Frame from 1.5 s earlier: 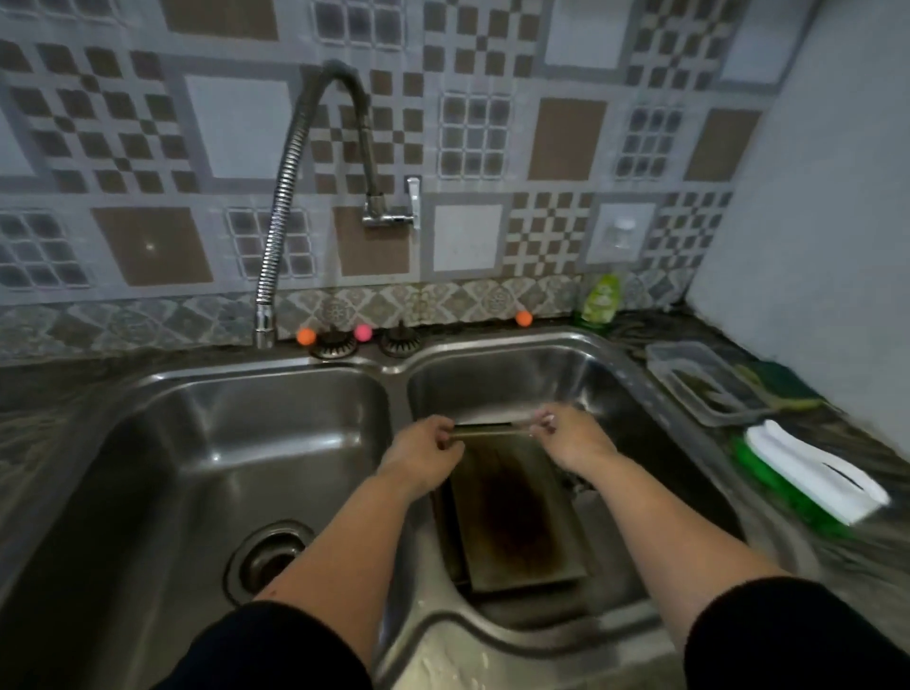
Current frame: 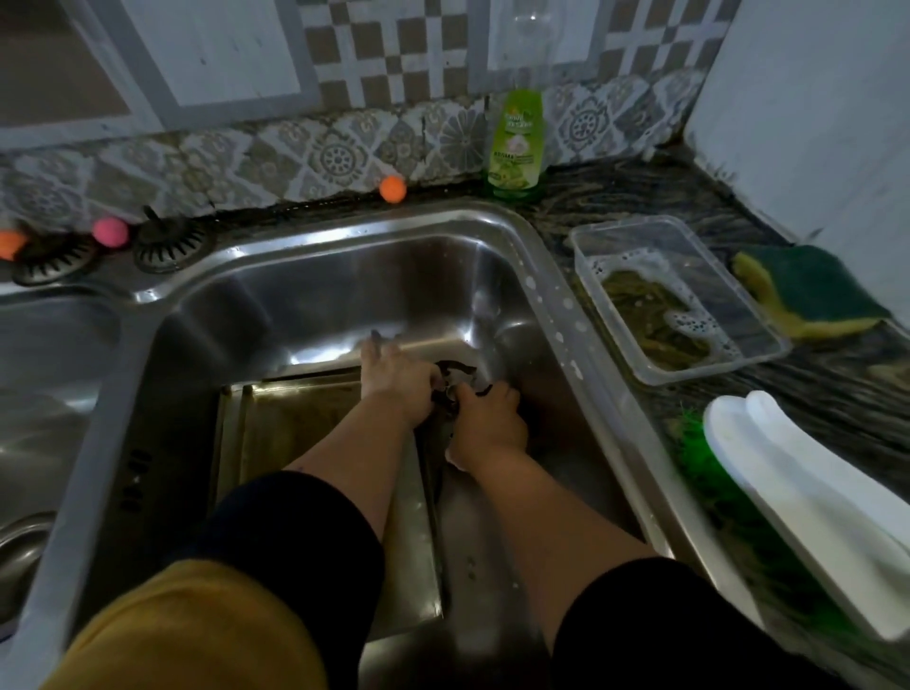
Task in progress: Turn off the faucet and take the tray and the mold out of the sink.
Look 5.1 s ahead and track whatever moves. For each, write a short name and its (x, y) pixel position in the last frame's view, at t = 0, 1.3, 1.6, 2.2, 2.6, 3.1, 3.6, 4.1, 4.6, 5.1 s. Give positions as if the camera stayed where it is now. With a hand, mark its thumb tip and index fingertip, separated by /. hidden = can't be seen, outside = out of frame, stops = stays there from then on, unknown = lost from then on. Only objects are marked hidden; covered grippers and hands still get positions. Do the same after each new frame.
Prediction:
stained metal baking trays: (330, 501) (330, 501) (330, 501) (369, 507) (361, 494) (360, 451) (300, 378) outside hidden hidden
bunch of metal cookie cutter molds: (455, 388) (327, 495) (323, 499) (369, 481) (362, 466) (357, 426) (300, 353) outside hidden hidden
left hand: (434, 394)/(437, 377) (308, 544)/(315, 478) (299, 546)/(301, 468) (295, 494)/(236, 486) (319, 460)/(252, 456) (324, 449)/(241, 406) (268, 402)/(212, 329) (68, 180)/outside unknown
right hand: (452, 443)/(458, 391) (336, 529)/(335, 474) (334, 534)/(330, 472) (389, 467)/(452, 439) (378, 459)/(436, 410) (361, 445)/(403, 389) (314, 381)/(354, 299) (93, 112)/outside unknown

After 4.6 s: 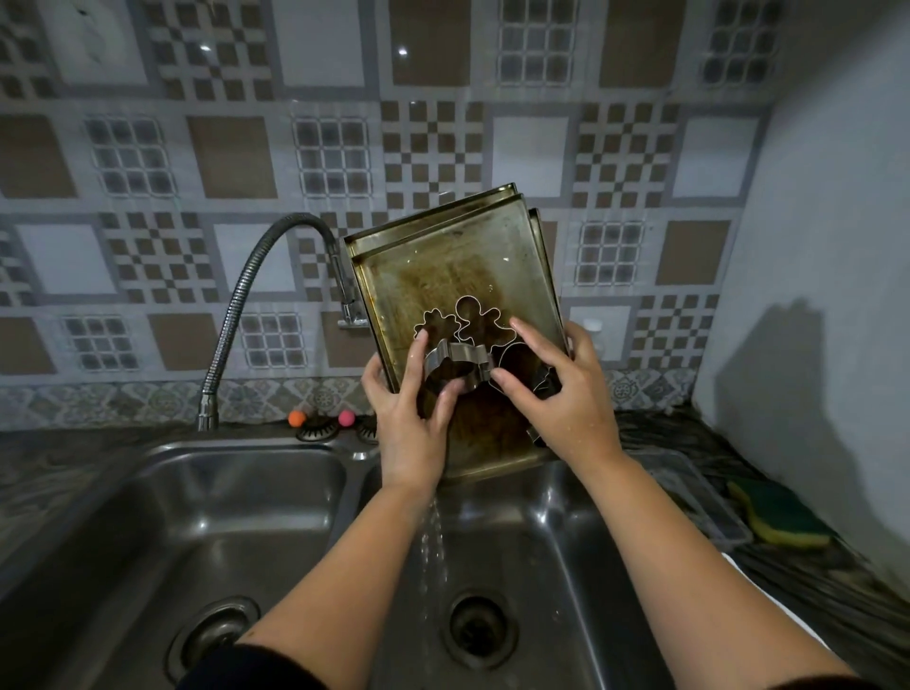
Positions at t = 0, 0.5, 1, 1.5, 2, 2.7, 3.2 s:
stained metal baking trays: (461, 339) (452, 348) (399, 450) (115, 682) outside outside outside
bunch of metal cookie cutter molds: (473, 349) (466, 355) (406, 442) (97, 649) outside outside outside
left hand: (459, 382)/(428, 329) (452, 390)/(419, 336) (398, 477)/(356, 420) outside/(45, 608) outside outside outside
right hand: (497, 371)/(513, 314) (490, 378)/(508, 319) (424, 458)/(434, 403) (102, 674)/(165, 581) outside outside outside

